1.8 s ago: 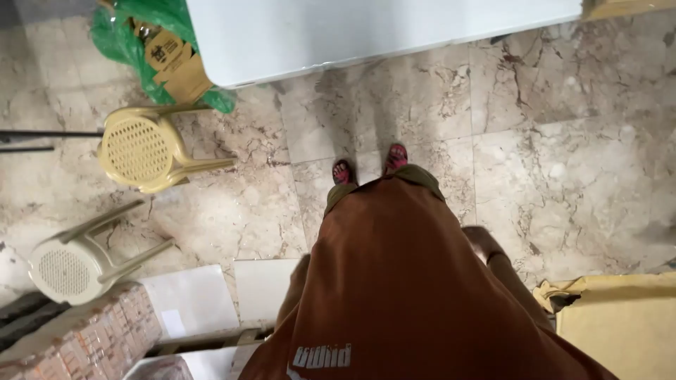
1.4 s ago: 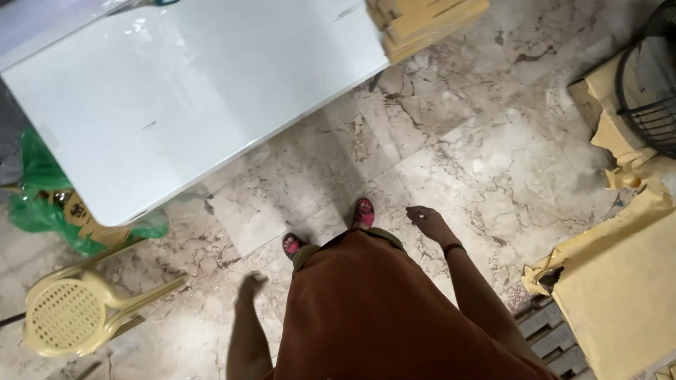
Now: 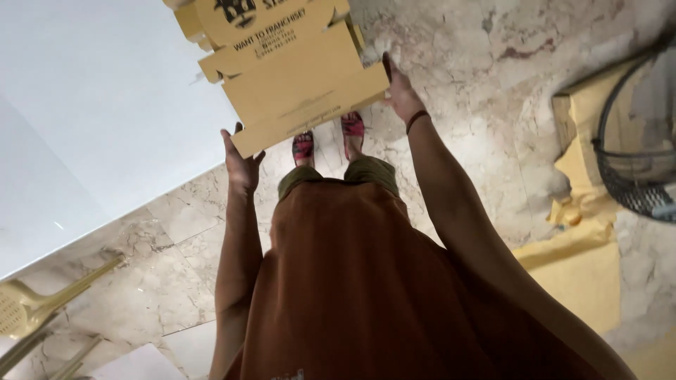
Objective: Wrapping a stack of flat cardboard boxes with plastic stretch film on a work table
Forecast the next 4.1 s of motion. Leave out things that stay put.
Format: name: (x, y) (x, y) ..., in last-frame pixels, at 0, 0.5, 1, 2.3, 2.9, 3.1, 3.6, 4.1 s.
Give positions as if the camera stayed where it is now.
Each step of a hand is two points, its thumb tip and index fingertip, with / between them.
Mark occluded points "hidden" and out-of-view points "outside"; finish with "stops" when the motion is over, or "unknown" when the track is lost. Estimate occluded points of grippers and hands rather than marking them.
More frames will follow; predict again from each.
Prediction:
left hand: (222, 135)/(240, 125) (230, 132)/(255, 112) (232, 131)/(257, 130) (231, 128)/(234, 127) (200, 124)/(214, 124) (213, 90)/(221, 100) (187, 42)/(222, 72) (166, 36)/(234, 67)
right hand: (387, 58)/(377, 64) (384, 55)/(366, 70) (385, 53)/(369, 62) (376, 64)/(376, 65) (380, 16)/(382, 33) outside/(354, 22) outside/(341, 20) (357, 3)/(341, 29)

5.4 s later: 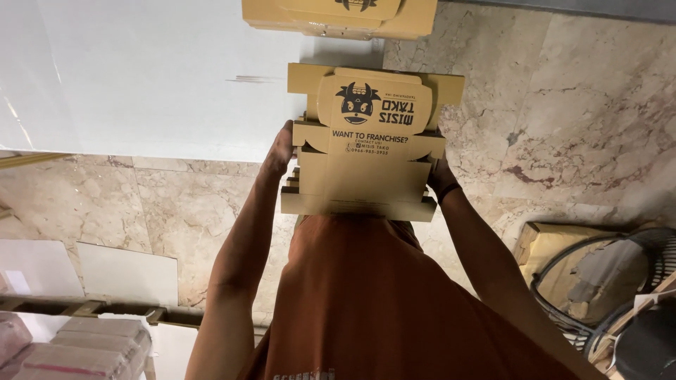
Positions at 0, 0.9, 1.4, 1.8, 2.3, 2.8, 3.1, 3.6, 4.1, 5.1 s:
stack of flat printed cardboard boxes: (364, 145) (371, 149) (360, 159) (281, 173) (128, 176) (4, 115) outside outside outside outside
left hand: (295, 105)/(308, 126) (299, 142)/(303, 119) (276, 141)/(287, 145) (169, 169)/(199, 163) outside/(24, 198) outside outside outside outside outside
right hand: (467, 161)/(438, 166) (473, 170)/(446, 175) (427, 151)/(407, 157) (290, 144)/(286, 150) (136, 157)/(151, 163) (60, 82)/(78, 93) (26, 53)/(48, 67) outside/(9, 28) outside outside

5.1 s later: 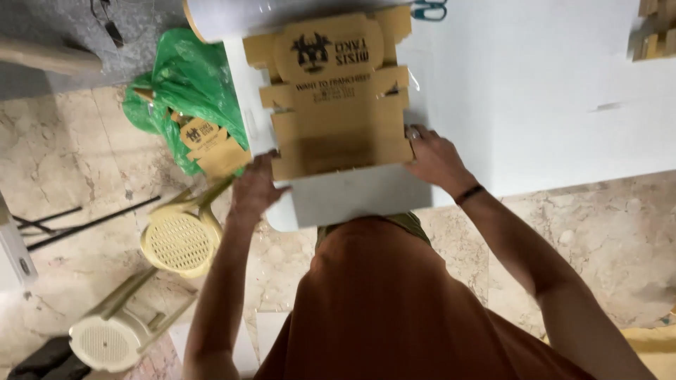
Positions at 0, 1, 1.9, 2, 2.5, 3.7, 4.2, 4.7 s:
roll of clear stretch film: (296, 6) (296, 6) (296, 6) (296, 6) (296, 6) outside outside outside
left hand: (287, 182)/(273, 149) (301, 227)/(266, 209) (305, 212)/(305, 214) (307, 227)/(309, 230) (298, 334)/(300, 335) (190, 16)/(199, 7) (319, 39)/(298, 6) (345, 29)/(326, 11)
right hand: (401, 159)/(406, 132) (438, 210)/(455, 196) (403, 195)/(407, 196) (408, 217)/(412, 219) (450, 318)/(454, 315) outside outside (415, 130)/(406, 151)

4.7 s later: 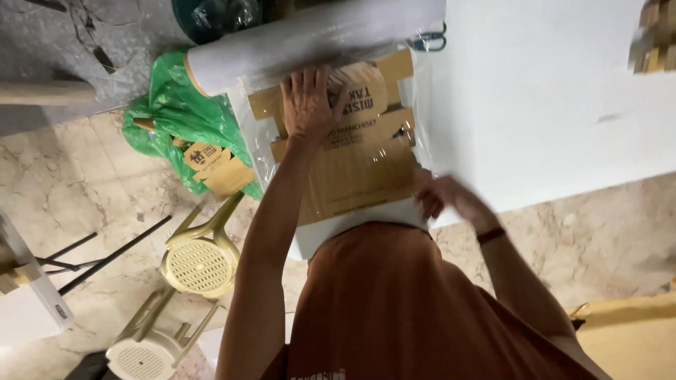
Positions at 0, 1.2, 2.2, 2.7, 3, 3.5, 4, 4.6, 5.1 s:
teal-handled scissors: (425, 41) (425, 41) (425, 41) (425, 41) (425, 41) (425, 41) (432, 46) (418, 44) (507, 76)
left hand: (348, 90)/(328, 75) (371, 72)/(333, 84) (236, 113)/(243, 99) (256, 98)/(261, 109) (252, 98)/(253, 97) (256, 99)/(251, 96) (254, 99)/(248, 91) (216, 123)/(199, 114) (240, 210)/(235, 203)
right hand: (423, 178)/(415, 196) (381, 189)/(368, 210) (331, 168)/(326, 158) (267, 103)/(271, 98) (265, 105)/(275, 102) (263, 100)/(272, 98) (413, 46)/(410, 39) (442, 43)/(442, 40) (514, 97)/(517, 86)

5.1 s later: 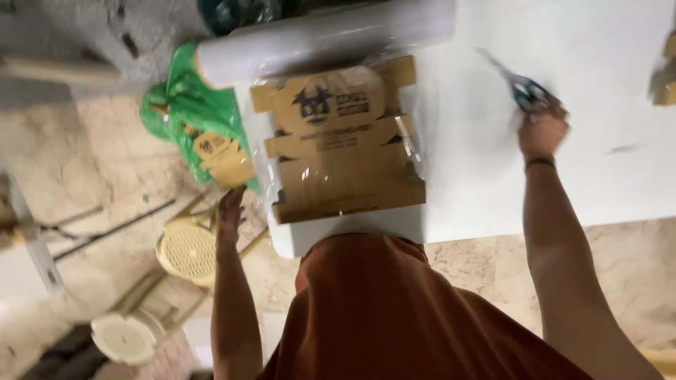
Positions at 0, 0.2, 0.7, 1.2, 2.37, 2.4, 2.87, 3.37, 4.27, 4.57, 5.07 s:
teal-handled scissors: (520, 87) (533, 92) (533, 101) stops
left hand: (236, 193)/(232, 187) (239, 198)/(245, 200) (265, 218)/(252, 196) (256, 229)/(254, 224) (274, 211)/(263, 206) (272, 211)/(261, 206) (247, 173)/(252, 170) (259, 164)/(264, 159) (434, 196)/(427, 181) (432, 184)/(409, 179) (419, 209)/(413, 190)
right hand: (524, 107)/(528, 96) (509, 126)/(528, 113) (271, 227)/(264, 219) (262, 225)/(264, 214) (259, 199)/(267, 200) (255, 199)/(263, 199) (241, 180)/(268, 170) (253, 164)/(258, 167) (427, 201)/(428, 200) (440, 193)/(436, 191) (416, 162)/(430, 150)

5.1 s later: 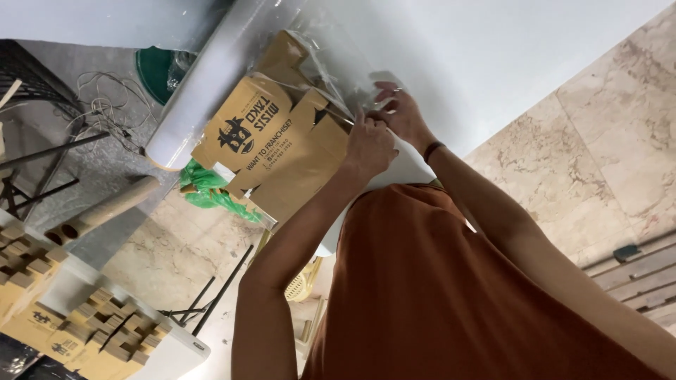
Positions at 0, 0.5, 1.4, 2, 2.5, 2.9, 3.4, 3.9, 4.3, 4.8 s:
roll of clear stretch film: (217, 69) (217, 69) (225, 74) (216, 55) (195, 62) (228, 100) (283, 126) (297, 151) (329, 184) (341, 199)
left hand: (397, 153)/(382, 138) (402, 153)/(377, 135) (171, 156)/(136, 168) (110, 145)/(116, 157) (65, 187)/(83, 196) (128, 233)/(143, 255) (222, 225)/(168, 240) (320, 201)/(288, 188) (376, 248)/(344, 236) (339, 239)/(347, 216)
right hand: (370, 110)/(381, 88) (386, 103)/(389, 104) outside outside outside (322, 11)/outside (407, 67)/(394, 63) (363, 175)/(337, 148) (394, 224)/(366, 225) (477, 153)/(471, 144)

